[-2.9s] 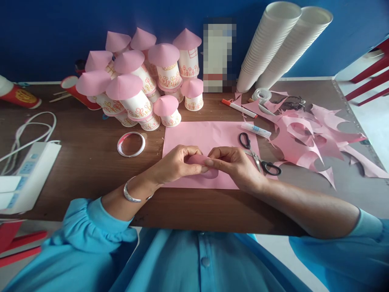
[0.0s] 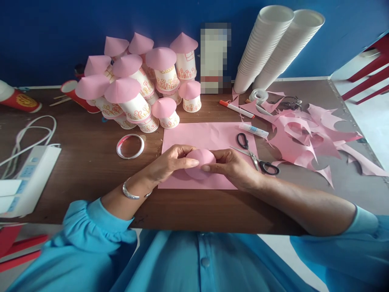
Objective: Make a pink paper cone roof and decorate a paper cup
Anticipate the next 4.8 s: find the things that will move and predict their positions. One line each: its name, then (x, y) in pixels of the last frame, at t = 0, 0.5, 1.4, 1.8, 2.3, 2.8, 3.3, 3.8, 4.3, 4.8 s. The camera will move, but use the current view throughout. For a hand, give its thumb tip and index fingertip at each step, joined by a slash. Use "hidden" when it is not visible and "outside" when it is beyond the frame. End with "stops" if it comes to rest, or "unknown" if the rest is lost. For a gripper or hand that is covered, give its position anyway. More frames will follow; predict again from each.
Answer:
left hand: (201, 162)/(202, 164) (197, 156)/(200, 157) (198, 158)/(200, 160) (199, 159)/(202, 158) (198, 158)/(202, 158) (196, 157)/(201, 157) (198, 160)/(205, 156) (199, 158)/(202, 157) (198, 157)/(199, 157) (197, 155)/(201, 155)
right hand: (199, 170)/(202, 170) (206, 155)/(213, 163) (201, 167)/(203, 165) (205, 152)/(214, 166) (202, 161)/(204, 162) (207, 151)/(215, 166) (202, 162)/(204, 166) (203, 164)/(203, 164) (203, 163)/(202, 164) (209, 150)/(209, 157)

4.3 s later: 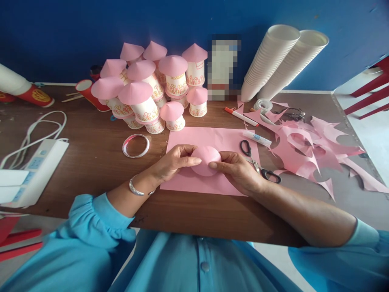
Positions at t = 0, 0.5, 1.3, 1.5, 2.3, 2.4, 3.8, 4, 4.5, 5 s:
right hand: (207, 167)/(206, 168) (215, 155)/(213, 162) (219, 147)/(221, 163) (214, 151)/(218, 162) (214, 153)/(214, 164) (209, 161)/(211, 167) (210, 162)/(209, 166) (209, 163)/(210, 167) (216, 148)/(219, 164) (222, 141)/(219, 159)

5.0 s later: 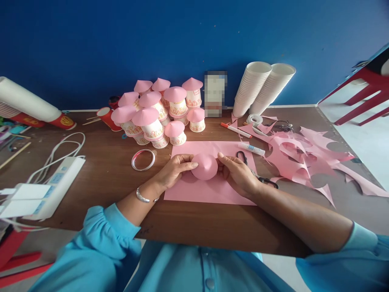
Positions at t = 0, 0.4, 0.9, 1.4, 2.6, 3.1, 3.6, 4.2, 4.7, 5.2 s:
pink paper cone roof: (204, 166) (204, 164) (206, 167) (206, 166) (203, 165) (202, 166) (203, 166) (205, 166) (204, 164) (167, 159)
left hand: (199, 164)/(201, 166) (200, 161)/(201, 166) (201, 164)/(197, 169) (202, 163)/(200, 168) (198, 160)/(198, 162) (199, 161)/(199, 165) (198, 160)/(199, 164) (198, 161)/(198, 166) (199, 160)/(197, 164) (163, 158)/(161, 162)
right hand: (218, 152)/(217, 168) (215, 156)/(215, 171) (208, 169)/(204, 170) (209, 167)/(207, 173) (215, 158)/(214, 170) (211, 162)/(215, 171) (211, 162)/(216, 172) (213, 160)/(214, 171) (211, 161)/(214, 169) (210, 164)/(209, 170)

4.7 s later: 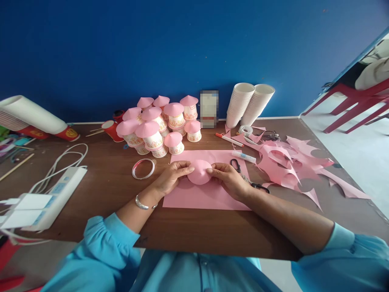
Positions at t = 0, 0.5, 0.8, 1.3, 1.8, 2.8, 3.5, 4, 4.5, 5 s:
pink paper cone roof: (200, 171) (166, 167) (152, 166) (147, 169) (151, 165) stops
white paper cup: hidden hidden hidden hidden hidden (238, 86) (198, 145) (188, 172) stops
left hand: (195, 168)/(194, 172) (163, 167)/(161, 170) (152, 166)/(151, 166) (146, 171)/(142, 170) (152, 166)/(154, 167) (246, 97)/(232, 88) (208, 158)/(199, 133) (194, 181)/(189, 161) (188, 182)/(188, 155) (169, 161)/(174, 169)
right hand: (206, 169)/(210, 176) (206, 171)/(205, 177) (205, 173)/(205, 178) (204, 174)/(204, 179) (205, 178)/(204, 178) (241, 87)/(240, 88) (214, 149)/(213, 158) (206, 173)/(202, 176) (210, 170)/(212, 176) (206, 173)/(213, 180)

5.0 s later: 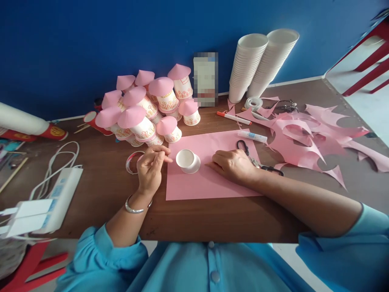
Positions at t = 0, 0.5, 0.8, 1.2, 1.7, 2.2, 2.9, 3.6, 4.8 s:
white paper cup: (188, 161) (188, 161) (188, 161) (188, 161) (188, 161) (188, 161) (193, 163) (195, 149) (195, 151)
white marker with red end: (235, 118) (235, 118) (235, 118) (233, 109) (197, 169) (226, 139) (211, 148) (239, 136) (231, 177)
red marker cap: (221, 114) (221, 114) (221, 114) (210, 101) (174, 183) (159, 165) (169, 158) (176, 153) (176, 153)
left hand: (163, 153)/(170, 160) (167, 156)/(160, 141) (169, 156)/(163, 144) (170, 161)/(159, 145) (185, 188)/(183, 173) (165, 162)/(165, 160) (188, 173)/(191, 153) (195, 156)/(202, 148) (194, 159)/(200, 152)
right hand: (208, 161)/(217, 166) (231, 132)/(227, 139) (246, 119)/(245, 124) (240, 118)/(242, 115) (209, 164)/(209, 161) (235, 132)/(220, 138) (204, 165)/(197, 155) (231, 143)/(233, 143) (215, 169)/(209, 169)

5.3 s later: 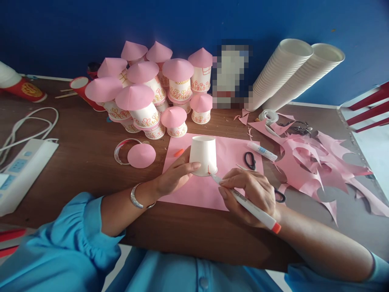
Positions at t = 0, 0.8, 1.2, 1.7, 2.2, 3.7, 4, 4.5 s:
white marker with red end: (247, 204) (250, 206) (250, 202) (249, 203) (247, 207) (247, 205) (244, 205) (241, 212)
left hand: (202, 164)/(208, 161) (197, 153)/(210, 149) (197, 157)/(211, 152) (198, 158)/(212, 153) (197, 157)/(210, 152) (193, 152)/(211, 153) (192, 153)/(212, 154) (195, 157)/(209, 153)
right hand: (223, 184)/(222, 190) (225, 186)/(225, 192) (226, 183)/(227, 189) (224, 184)/(226, 189) (222, 187)/(223, 194) (223, 185)/(222, 192) (220, 186)/(221, 193) (217, 192)/(217, 200)

